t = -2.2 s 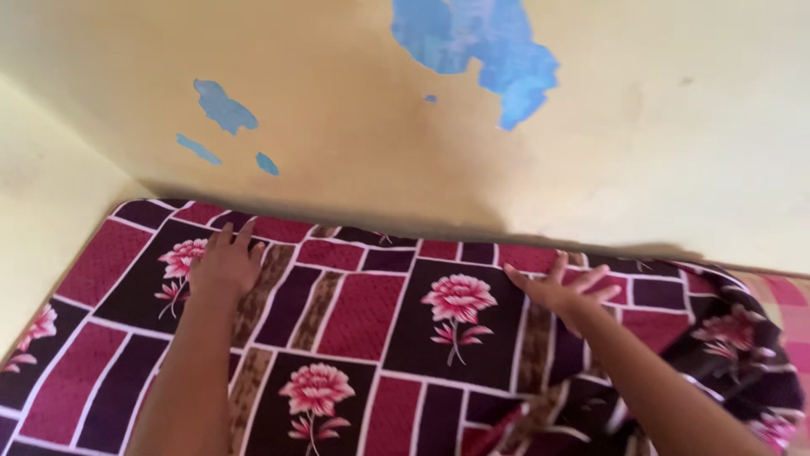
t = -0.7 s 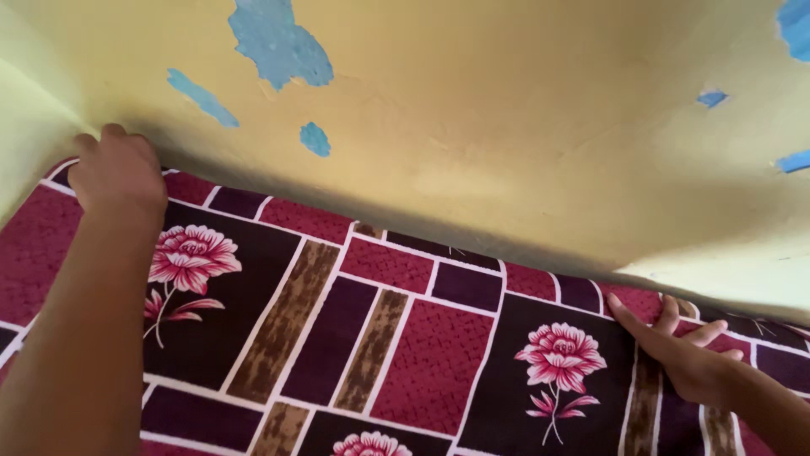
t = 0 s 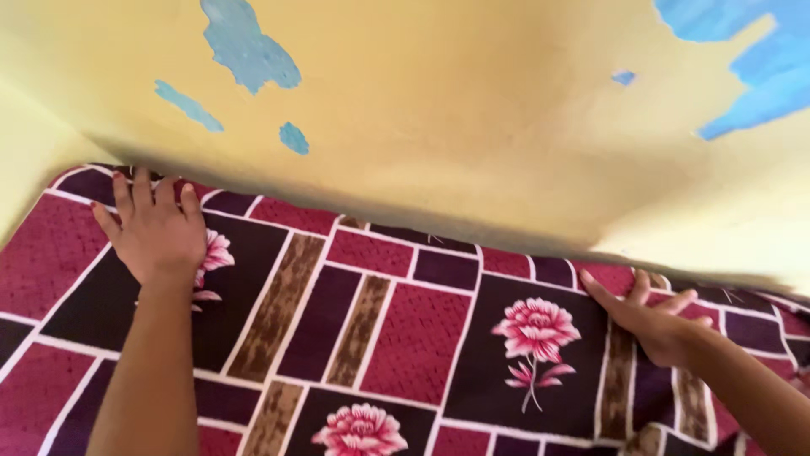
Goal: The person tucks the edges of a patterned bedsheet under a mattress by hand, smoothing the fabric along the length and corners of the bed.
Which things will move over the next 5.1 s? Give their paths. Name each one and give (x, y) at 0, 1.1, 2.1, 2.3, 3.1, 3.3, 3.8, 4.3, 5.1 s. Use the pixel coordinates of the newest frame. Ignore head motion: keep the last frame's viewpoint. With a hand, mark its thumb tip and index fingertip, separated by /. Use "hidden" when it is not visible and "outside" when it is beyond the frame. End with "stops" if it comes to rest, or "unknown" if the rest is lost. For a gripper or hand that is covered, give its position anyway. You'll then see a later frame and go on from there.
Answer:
maroon and purple floral bedsheet: (386, 342) (522, 396) (559, 407) (569, 401) (585, 397) (588, 407) outside stops
left hand: (190, 191)/(169, 174) (434, 277)/(395, 232) (511, 246)/(461, 243) (508, 245)/(463, 237) (501, 246)/(470, 234) (506, 244)/(482, 216) (634, 398)/(593, 343) outside outside
right hand: (662, 326)/(582, 281) (778, 342)/outside (760, 363)/(794, 326) (769, 365)/(805, 326) (762, 368)/(794, 324) (766, 361)/(792, 315) outside outside outside

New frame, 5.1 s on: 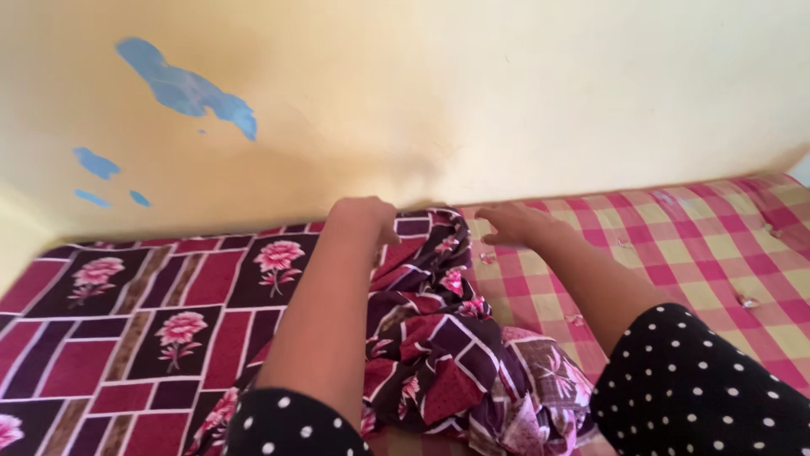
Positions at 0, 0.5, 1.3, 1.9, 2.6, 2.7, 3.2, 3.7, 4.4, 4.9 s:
maroon and purple floral bedsheet: (272, 336) (344, 308) (350, 303) (360, 292) (351, 294) (347, 293) (391, 279) (358, 295) (360, 292) (359, 300)
left hand: (394, 247)/(383, 230) (443, 263)/(431, 253) (410, 234)/(394, 225) (442, 214)/(444, 226) (403, 197)/(421, 210) (395, 205)/(414, 216) (412, 234)/(405, 246) (476, 255)/(446, 249) (455, 213)/(446, 228) (405, 248)/(398, 251)
right hand: (486, 242)/(478, 215) (477, 243)/(500, 234) (506, 270)/(502, 270) (453, 236)/(448, 242) (481, 231)/(480, 254) (501, 216)/(497, 238) (641, 178)/(640, 184) (531, 190)/(537, 180) (497, 238)/(489, 236) (502, 231)/(497, 225)

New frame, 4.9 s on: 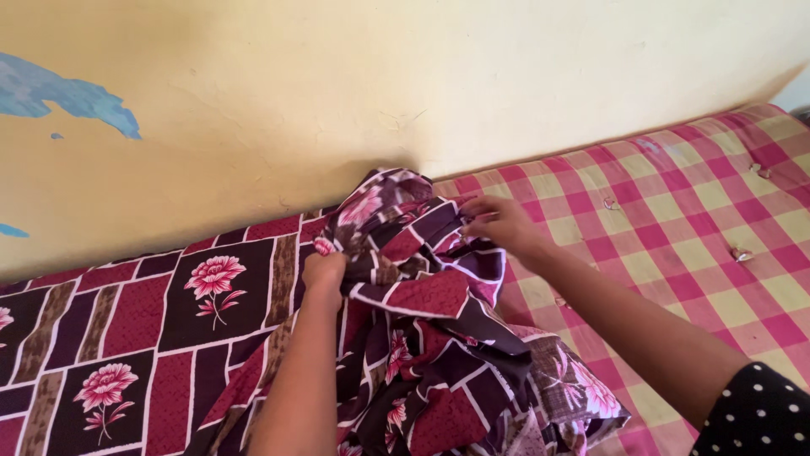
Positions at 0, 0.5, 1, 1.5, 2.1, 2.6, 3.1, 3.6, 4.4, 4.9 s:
maroon and purple floral bedsheet: (291, 342) (293, 340) (286, 344) (318, 330) (342, 303) (364, 307) (250, 385) stops
left hand: (345, 256)/(338, 258) (383, 261)/(384, 259) (395, 221)/(406, 229) (395, 177)/(400, 189) (371, 228)/(363, 236) (431, 232)/(424, 237) (445, 276)/(435, 277) (431, 283)/(416, 277) (491, 217)/(455, 203) (449, 273)/(409, 257)
right hand: (458, 232)/(452, 220) (425, 281)/(452, 231) (433, 256)/(447, 246) (505, 187)/(500, 182) (730, 163)/(764, 165) (615, 191)/(634, 177) (529, 206)/(543, 183) (508, 222)/(518, 189) (584, 188)/(595, 144) (556, 163)/(562, 127)

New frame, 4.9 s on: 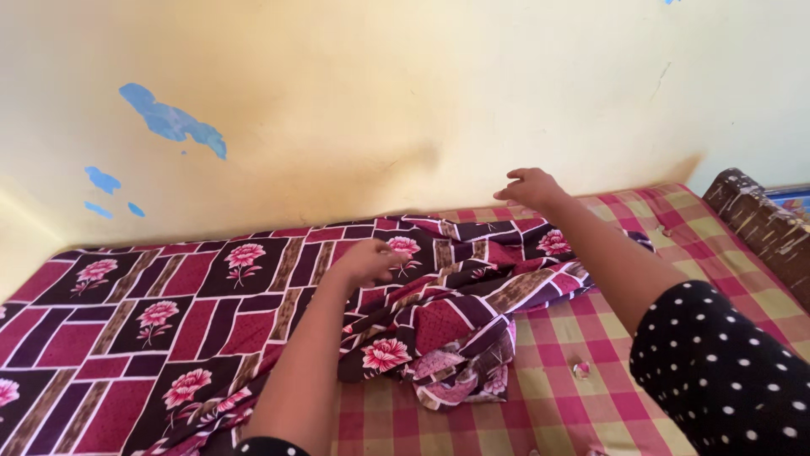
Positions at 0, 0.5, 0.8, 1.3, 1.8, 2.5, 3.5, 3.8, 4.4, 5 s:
maroon and purple floral bedsheet: (272, 314) (272, 314) (272, 314) (272, 314) (338, 301) (333, 287) (312, 289) (313, 293) (303, 295) (266, 310)
left hand: (406, 245)/(390, 244) (399, 272)/(387, 268) (413, 267)/(400, 259) (415, 287)/(408, 288) (426, 298)/(400, 267) (415, 283)/(407, 276) (444, 328)/(424, 289) (439, 332)/(434, 303) (423, 366)/(410, 317) (388, 352)/(392, 333)
right hand: (498, 198)/(511, 179) (464, 220)/(474, 206) (465, 226)/(477, 217) (471, 259)/(487, 241) (486, 271)/(504, 233) (486, 234)/(491, 224) (468, 259)/(462, 229) (447, 266)/(439, 237) (466, 290)/(460, 262) (457, 279)/(445, 249)

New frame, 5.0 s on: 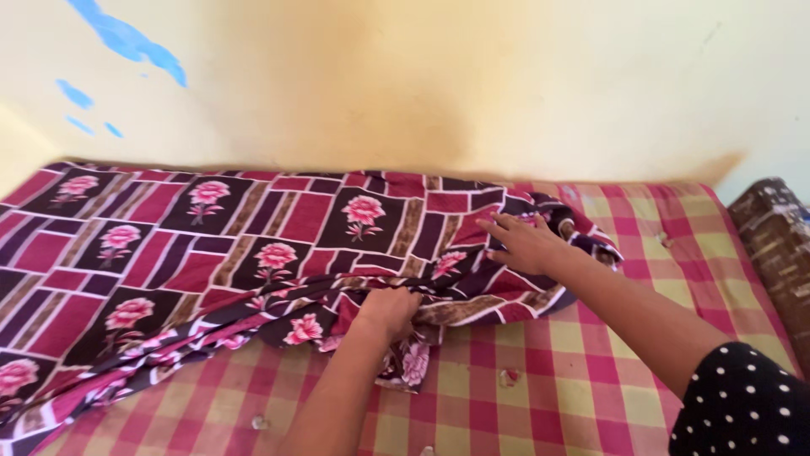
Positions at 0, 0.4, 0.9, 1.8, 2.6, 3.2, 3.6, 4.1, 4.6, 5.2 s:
maroon and purple floral bedsheet: (272, 266) (251, 275) (258, 275) (275, 271) (292, 288) (291, 292) (317, 297) (305, 300) (305, 300) (358, 275)
left hand: (402, 325)/(409, 305) (394, 336)/(391, 326) (392, 388)/(410, 365) (379, 314)/(384, 305) (404, 283)/(386, 273) (435, 338)/(435, 338) (510, 417)/(511, 404) (436, 296)/(439, 288) (428, 260)/(430, 255) (459, 268)/(455, 264)
right hand: (491, 258)/(482, 221) (492, 271)/(471, 234) (492, 291)/(469, 254) (513, 287)/(472, 269) (521, 300)/(497, 268) (478, 328)/(463, 284) (551, 347)/(549, 330) (562, 298)/(539, 282) (552, 279)/(530, 248) (555, 261)/(576, 215)

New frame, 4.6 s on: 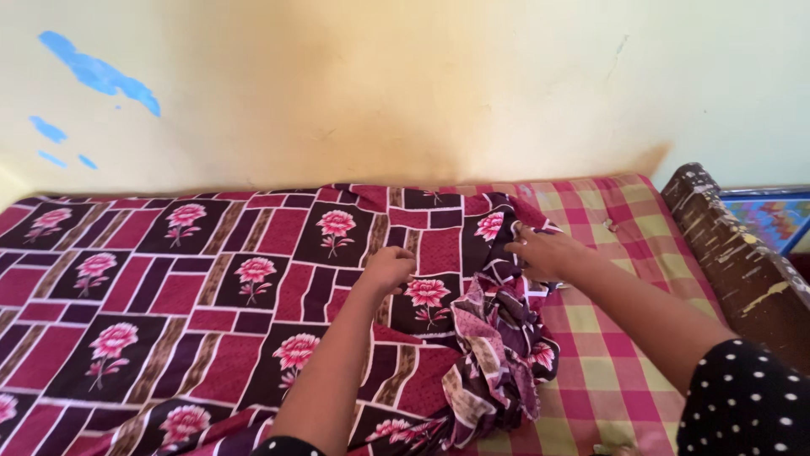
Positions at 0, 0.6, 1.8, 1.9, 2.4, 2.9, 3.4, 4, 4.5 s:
maroon and purple floral bedsheet: (285, 317) (341, 286) (326, 301) (326, 296) (419, 288) (412, 289) (435, 266) (452, 270) (446, 272)
left hand: (411, 266)/(411, 260) (440, 271)/(436, 267) (380, 271)/(375, 270) (388, 264)/(374, 265) (435, 213)/(433, 214) (432, 209)/(432, 209) (437, 194)/(435, 186) (444, 209)/(436, 207) (463, 214)/(434, 204)
right hand: (529, 275)/(507, 247) (530, 256)/(546, 212) (491, 327)/(472, 309) (520, 317)/(510, 308) (636, 173)/(640, 163) (681, 259)/(668, 250) (720, 188)/(713, 183) (722, 208)/(750, 217) (717, 188)/(679, 183)

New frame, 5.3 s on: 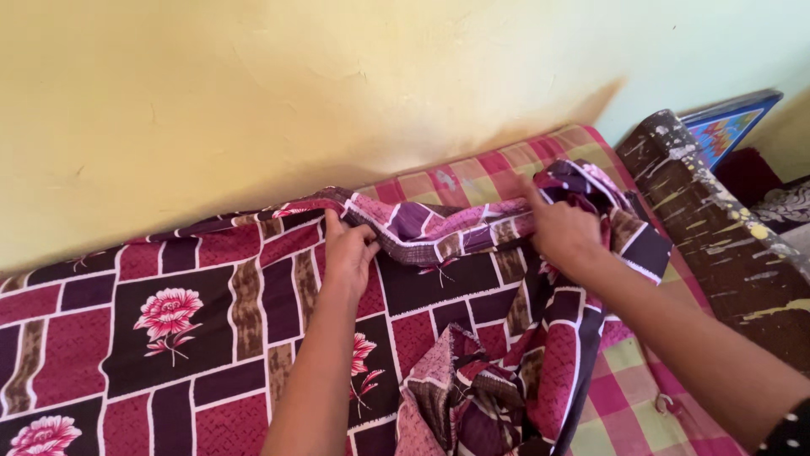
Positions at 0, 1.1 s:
maroon and purple floral bedsheet: (367, 327) (298, 393)
left hand: (370, 230)/(330, 203) (303, 244)/(277, 226)
right hand: (551, 225)/(531, 174) (564, 238)/(560, 182)

